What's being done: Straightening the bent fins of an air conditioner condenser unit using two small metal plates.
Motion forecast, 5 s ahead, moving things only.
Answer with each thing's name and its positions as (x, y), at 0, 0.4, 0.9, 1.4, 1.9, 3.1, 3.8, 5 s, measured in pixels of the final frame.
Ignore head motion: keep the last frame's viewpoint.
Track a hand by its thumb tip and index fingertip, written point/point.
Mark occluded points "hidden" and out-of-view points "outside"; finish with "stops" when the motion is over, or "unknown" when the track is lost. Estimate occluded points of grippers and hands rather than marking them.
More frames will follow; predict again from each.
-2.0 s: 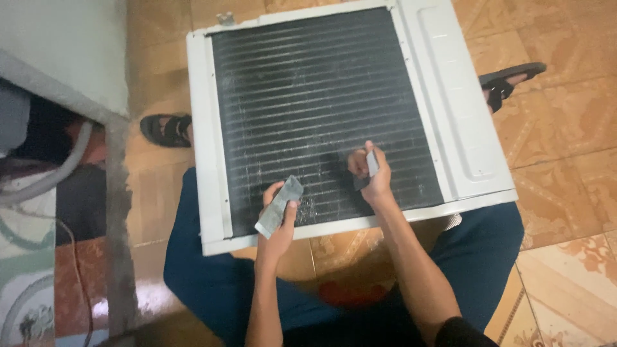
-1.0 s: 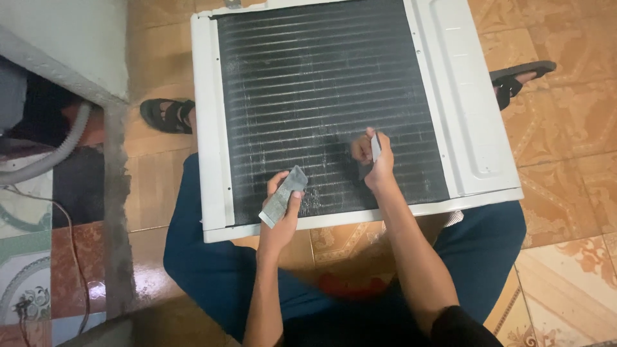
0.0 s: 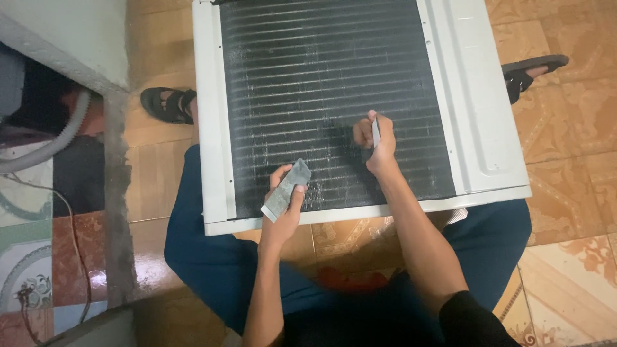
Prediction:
greenish-grey metal plate: (286, 190) (286, 191) (286, 192) (286, 198) (269, 205) (277, 208) (280, 212) (282, 207)
grey metal plate with white patch: (373, 138) (379, 109) (404, 146) (408, 183) (407, 172) (409, 184) (422, 185) (418, 188)
left hand: (301, 185)/(292, 165) (303, 185)/(293, 165) (300, 186)/(293, 166) (292, 187)/(302, 184) (272, 190)/(277, 181) (262, 217)/(272, 204) (266, 197)/(277, 216) (274, 205)/(280, 212)
right hand: (373, 108)/(375, 141) (383, 74)/(380, 108) (448, 146)/(398, 147) (437, 183)/(417, 181) (414, 165)/(427, 168) (446, 172)/(434, 177) (445, 177)/(421, 190) (448, 176)/(443, 186)

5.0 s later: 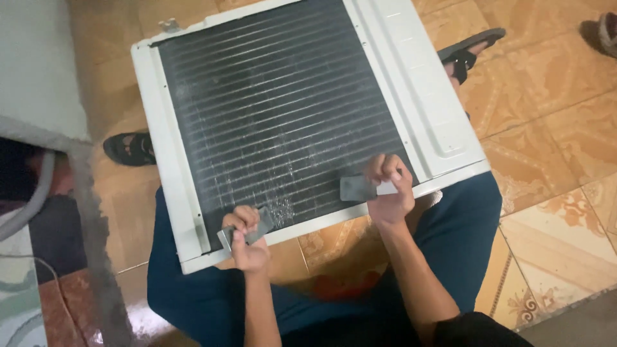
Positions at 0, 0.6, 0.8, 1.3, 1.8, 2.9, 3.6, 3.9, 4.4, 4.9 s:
grey metal plate with white patch: (369, 187) (340, 194) (341, 191) (354, 185) (340, 188) (301, 187) (299, 187) (299, 186) stops
left hand: (234, 230)/(245, 234) (240, 219)/(248, 224) (240, 219)/(250, 223) (242, 218)/(252, 221) stops
right hand: (393, 171)/(393, 181) (353, 190)/(342, 182) (333, 185)/(339, 171) (366, 165)/(358, 181) (345, 167)/(342, 184) (299, 154)/(301, 174) (297, 153)/(297, 173) (298, 152)/(297, 172) (285, 154)/(288, 175) (284, 155)/(290, 177)

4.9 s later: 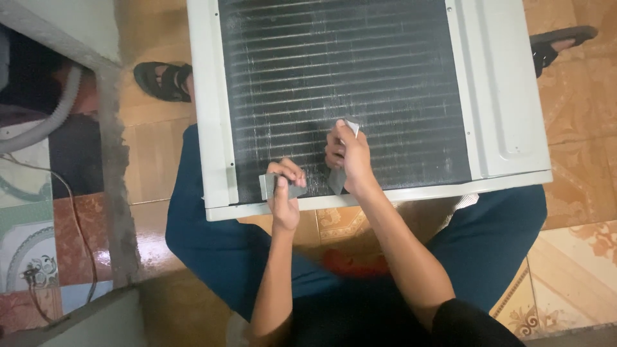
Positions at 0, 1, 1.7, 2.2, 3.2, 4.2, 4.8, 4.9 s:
grey metal plate with white patch: (343, 155) (343, 149) (325, 111) (348, 43) (371, 168) stops
left hand: (282, 175)/(295, 179) (282, 176)/(295, 182) (280, 176)/(292, 181) (280, 178)/(290, 180) (296, 171)/(287, 168) (303, 167)/(293, 163) stops
right hand: (340, 118)/(341, 144) (334, 126)/(328, 152) (316, 98)/(312, 118) (337, 18)/(331, 31) (352, 167)/(358, 161) (354, 164)/(350, 162) stops

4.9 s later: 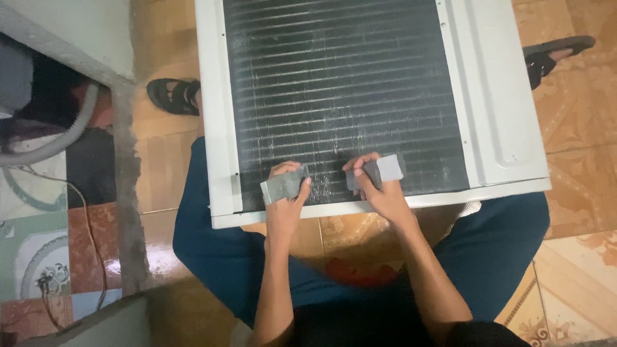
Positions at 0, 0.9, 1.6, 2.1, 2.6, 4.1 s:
greenish-grey metal plate: (285, 185) (284, 183) (291, 174) (278, 179) (280, 179) (287, 163)
left hand: (310, 176)/(296, 171) (305, 173)/(297, 168) (303, 175)/(303, 166) (298, 172)/(294, 166) (296, 171)/(295, 168) (291, 152)/(299, 155)

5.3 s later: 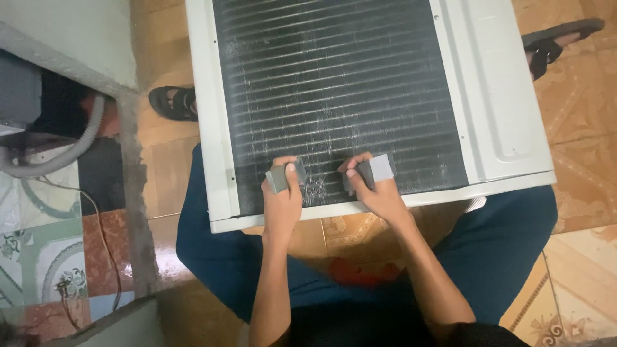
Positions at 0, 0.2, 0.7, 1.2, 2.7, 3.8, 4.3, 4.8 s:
greenish-grey metal plate: (284, 176) (283, 177) (295, 176) (297, 175) (298, 172) (277, 182) (289, 188) (304, 190)
left hand: (288, 166)/(297, 162) (288, 166)/(297, 162) (298, 166)/(303, 161) (296, 168)/(301, 165) (300, 170)/(302, 170) (283, 171)/(292, 165) (295, 177)/(301, 173) (304, 182)/(308, 177)

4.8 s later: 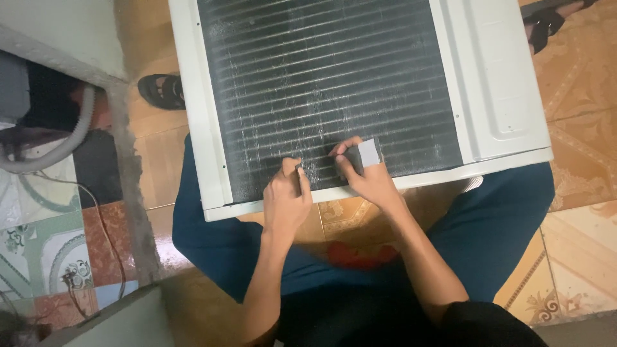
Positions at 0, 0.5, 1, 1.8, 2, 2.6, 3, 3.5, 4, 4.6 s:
greenish-grey metal plate: (297, 178) (268, 155) (277, 149) (282, 157) (284, 153) (283, 146) (286, 175) (282, 175) (264, 159) (265, 155)
left hand: (297, 170)/(301, 165) (272, 143)/(282, 136) (280, 138)/(289, 132) (280, 147)/(293, 143) (285, 144)/(294, 143) (286, 141)/(296, 143) (286, 163)/(297, 157) (284, 165)/(297, 163) (270, 147)/(280, 144) (283, 151)/(288, 145)
right hand: (338, 159)/(336, 154) (337, 159)/(335, 155) (339, 159)/(335, 155) (339, 159)/(336, 156) (337, 159)/(335, 154) (339, 158)/(337, 153) (338, 159)/(336, 154) (338, 159)/(336, 154) (348, 150)/(339, 153) (342, 154)/(338, 151)

